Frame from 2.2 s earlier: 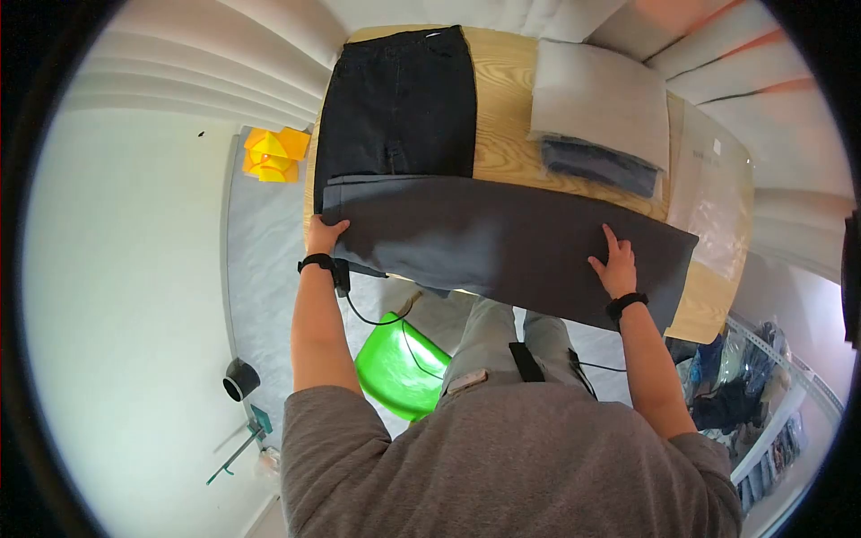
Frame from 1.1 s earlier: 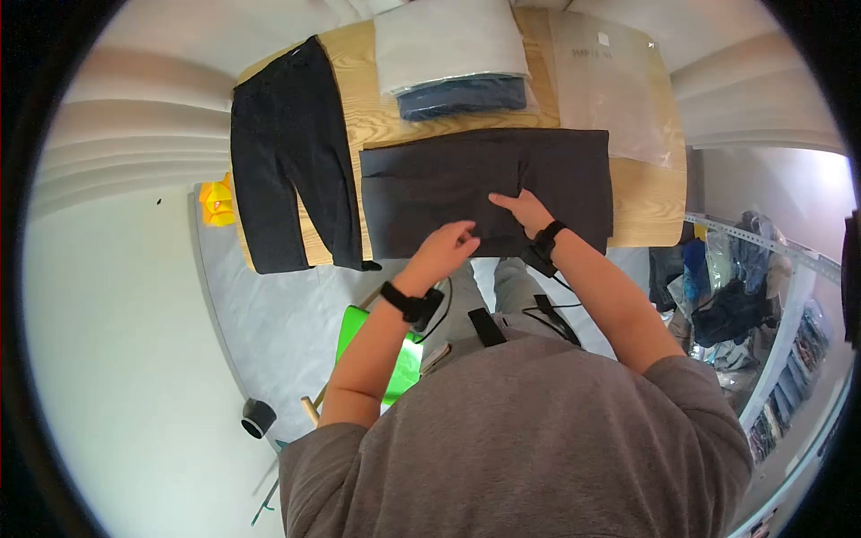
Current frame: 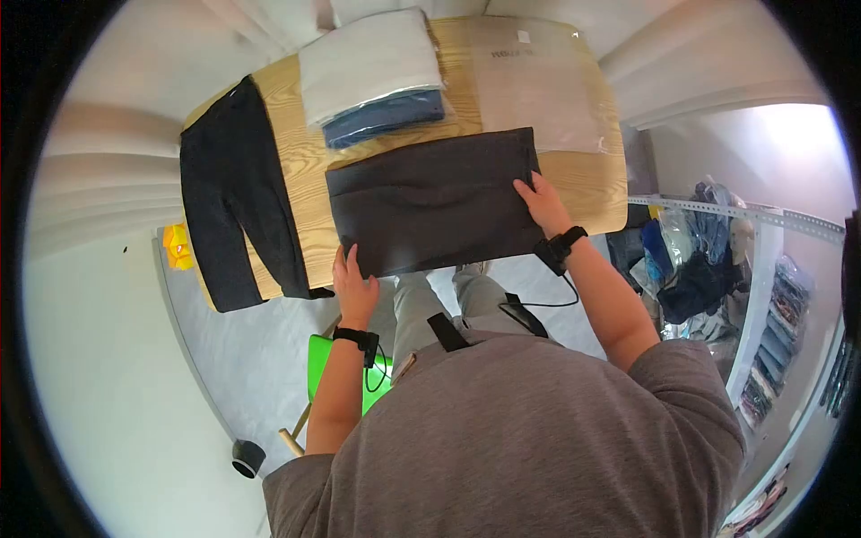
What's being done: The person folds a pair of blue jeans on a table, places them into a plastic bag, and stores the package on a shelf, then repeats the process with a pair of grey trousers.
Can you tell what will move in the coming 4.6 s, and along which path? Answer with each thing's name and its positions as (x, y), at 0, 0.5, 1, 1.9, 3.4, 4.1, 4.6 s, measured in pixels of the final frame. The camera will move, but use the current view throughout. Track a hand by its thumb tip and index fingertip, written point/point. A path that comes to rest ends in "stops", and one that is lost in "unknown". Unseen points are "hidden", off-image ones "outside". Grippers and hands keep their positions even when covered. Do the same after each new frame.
dark grey trousers: (436, 202) (444, 200) (429, 210) (412, 214) (439, 203) (393, 200) (395, 200)
left hand: (369, 275)/(352, 245) (367, 269)/(357, 253) (362, 271)/(356, 271) (360, 289)/(355, 286) (355, 232)/(344, 234) (305, 237)/(306, 245) (320, 240)/(321, 239)
right hand: (516, 181)/(511, 178) (537, 184)/(540, 181) (345, 176)/(349, 173) (339, 160)/(341, 157) (526, 193)/(540, 197) (461, 189)/(474, 166) (410, 237)/(403, 205)

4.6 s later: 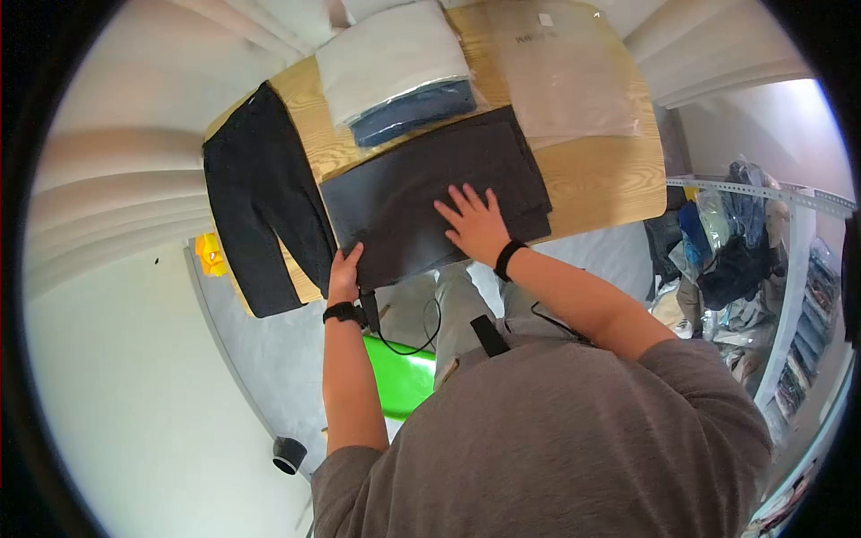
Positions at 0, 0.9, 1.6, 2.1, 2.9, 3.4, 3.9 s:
dark grey trousers: (433, 196) (486, 177) (481, 180) (462, 195) (688, 262) (679, 249) (686, 256)
clear plastic bag: (565, 73) (565, 73) (565, 73) (565, 73) (565, 73) (573, 72) (584, 87)
left hand: (358, 242)/(359, 240) (479, 235)/(474, 223) (462, 218)/(453, 215) (427, 225)/(427, 222) (570, 139)/(574, 118) (568, 118)/(563, 100) (558, 138)/(557, 125)
right hand: (451, 234)/(442, 201) (517, 165)/(515, 160) (509, 177)/(523, 175) (494, 204)/(485, 198) (710, 274)/(702, 261) stops

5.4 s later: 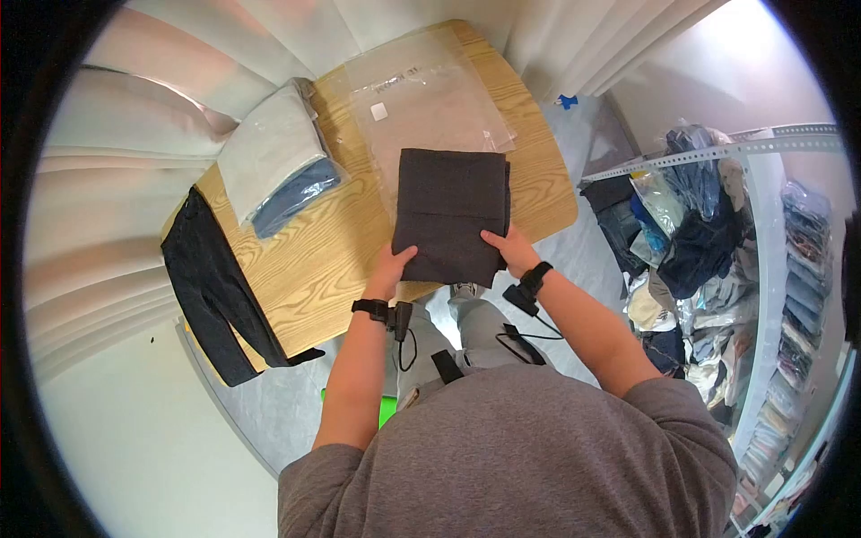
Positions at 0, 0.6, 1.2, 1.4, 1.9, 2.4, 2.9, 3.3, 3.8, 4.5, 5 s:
dark grey trousers: (452, 215) (423, 228) (424, 233) (419, 235) (416, 240) (432, 234) (428, 238) (434, 236) (540, 246) (480, 256) (487, 267)
left hand: (414, 247)/(410, 239) (384, 257)/(386, 255) (395, 259)/(396, 255) (384, 256)/(380, 251) (398, 261)/(387, 248) (458, 246)/(435, 229) (402, 240)/(391, 226) (428, 231)/(421, 219) (427, 241)/(432, 215) (421, 218)/(432, 195) (433, 224)/(452, 190)
right hand: (482, 233)/(483, 219) (467, 202)/(482, 186) (461, 217)/(464, 217) (465, 230)/(471, 221) (451, 243)/(448, 221) (456, 236)/(444, 238) (440, 251)/(442, 227) (433, 259)/(432, 232) (548, 265)/(550, 232) (505, 266)/(491, 231) (513, 274)/(490, 236)

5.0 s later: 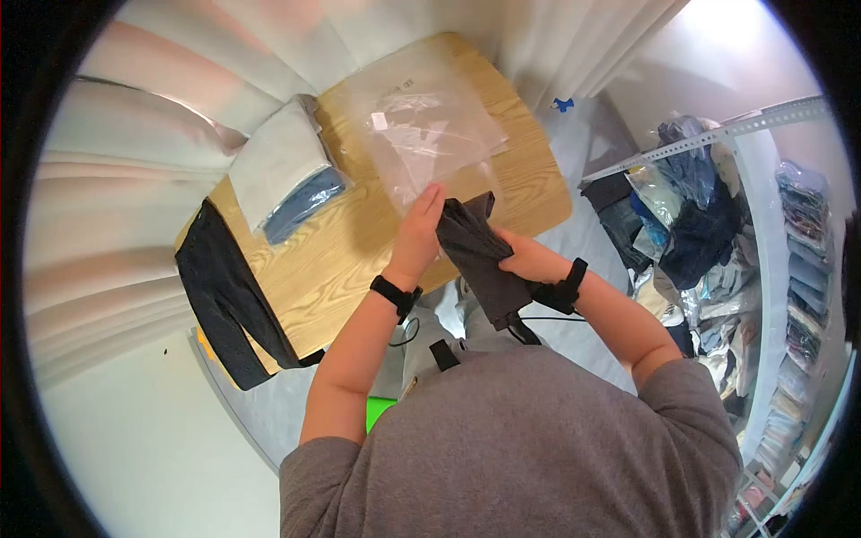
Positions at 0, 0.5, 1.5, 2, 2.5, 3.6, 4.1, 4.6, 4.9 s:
dark grey trousers: (482, 258) (505, 262) (506, 258) (507, 227) (511, 229) (535, 174) (469, 208) (459, 198) (455, 199)
clear plastic bag: (428, 151) (407, 158) (454, 118) (460, 103) (455, 97) (541, 128) (473, 202) (459, 193) (454, 197)
left hand: (429, 220)/(444, 188) (428, 236)/(444, 214) (477, 245)/(510, 216) (486, 240)/(538, 218) (475, 248)/(521, 224) (457, 252)/(463, 197) (446, 281)/(447, 255) (438, 275)/(429, 256) (424, 273)/(414, 256)
right hand: (506, 264)/(483, 230) (521, 261)/(497, 221) (518, 262)/(513, 211) (516, 241)/(517, 199) (530, 235)/(527, 197) (555, 193)/(566, 160) (484, 219)/(484, 188) (468, 221)/(487, 187) (445, 250)/(443, 222)

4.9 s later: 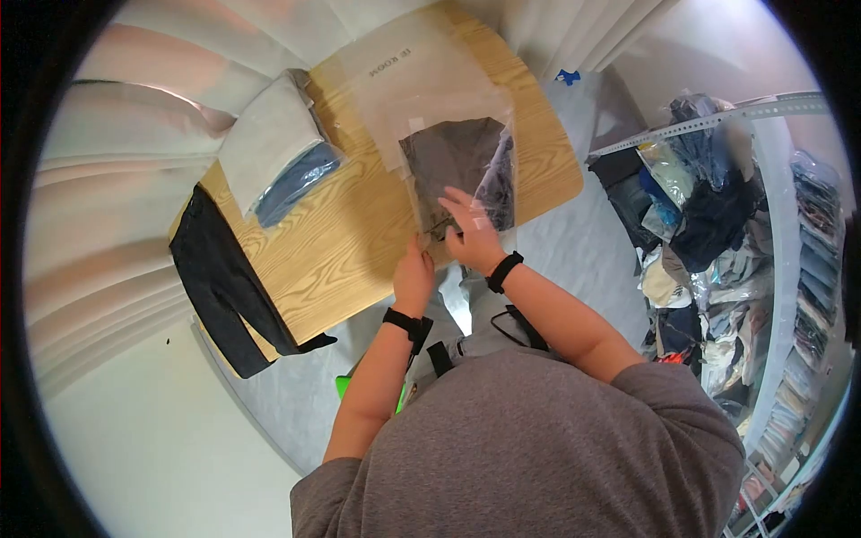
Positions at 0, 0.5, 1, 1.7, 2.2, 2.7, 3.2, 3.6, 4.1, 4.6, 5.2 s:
dark grey trousers: (459, 172) (453, 175) (456, 178) (441, 150) (437, 142) (441, 140) (438, 139) (427, 146) stops
clear plastic bag: (457, 171) (452, 172) (454, 174) (444, 171) (440, 163) (444, 160) (446, 163) (430, 164) stops
left hand: (426, 253)/(415, 235) (419, 257)/(408, 236) (421, 260)/(409, 238) (421, 261)/(408, 235) (427, 261)/(415, 232) (431, 263)/(420, 236) (438, 258)/(435, 261) (424, 261)/(413, 270) (454, 216)/(449, 186) (457, 214)/(441, 181) (454, 217)/(436, 185)
right hand: (448, 228)/(445, 198) (436, 219)/(431, 200) (491, 199)/(501, 173) (449, 204)/(433, 170) (424, 171)/(426, 144) (449, 135)/(476, 115) (433, 193)/(418, 164) (419, 188)/(418, 166) (428, 181)/(427, 156) (463, 148)/(476, 127) (454, 118)/(474, 101)

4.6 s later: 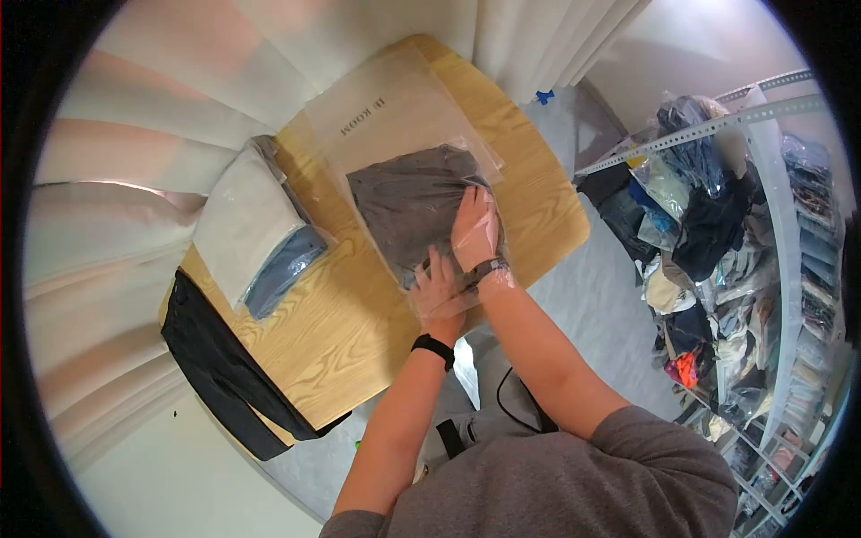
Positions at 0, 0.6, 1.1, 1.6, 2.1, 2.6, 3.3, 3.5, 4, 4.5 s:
dark grey trousers: (424, 214) (419, 212) (420, 214) (430, 219) (422, 212) (414, 210) (410, 208) stops
left hand: (465, 286)/(444, 253) (462, 287)/(438, 257) (465, 296)/(437, 262) (468, 367)/(452, 369) (431, 338)/(426, 345) (433, 336)/(429, 346) (434, 334)/(438, 348) (432, 333)/(437, 347) stops
right hand: (461, 212)/(474, 186) (446, 177)/(465, 154) (467, 241)/(477, 215) (464, 301)/(465, 273) (459, 235)/(461, 241) (450, 257)/(463, 250) (426, 184)/(446, 160) (432, 195)/(438, 164) (424, 224)/(436, 181) (411, 293)/(387, 272)

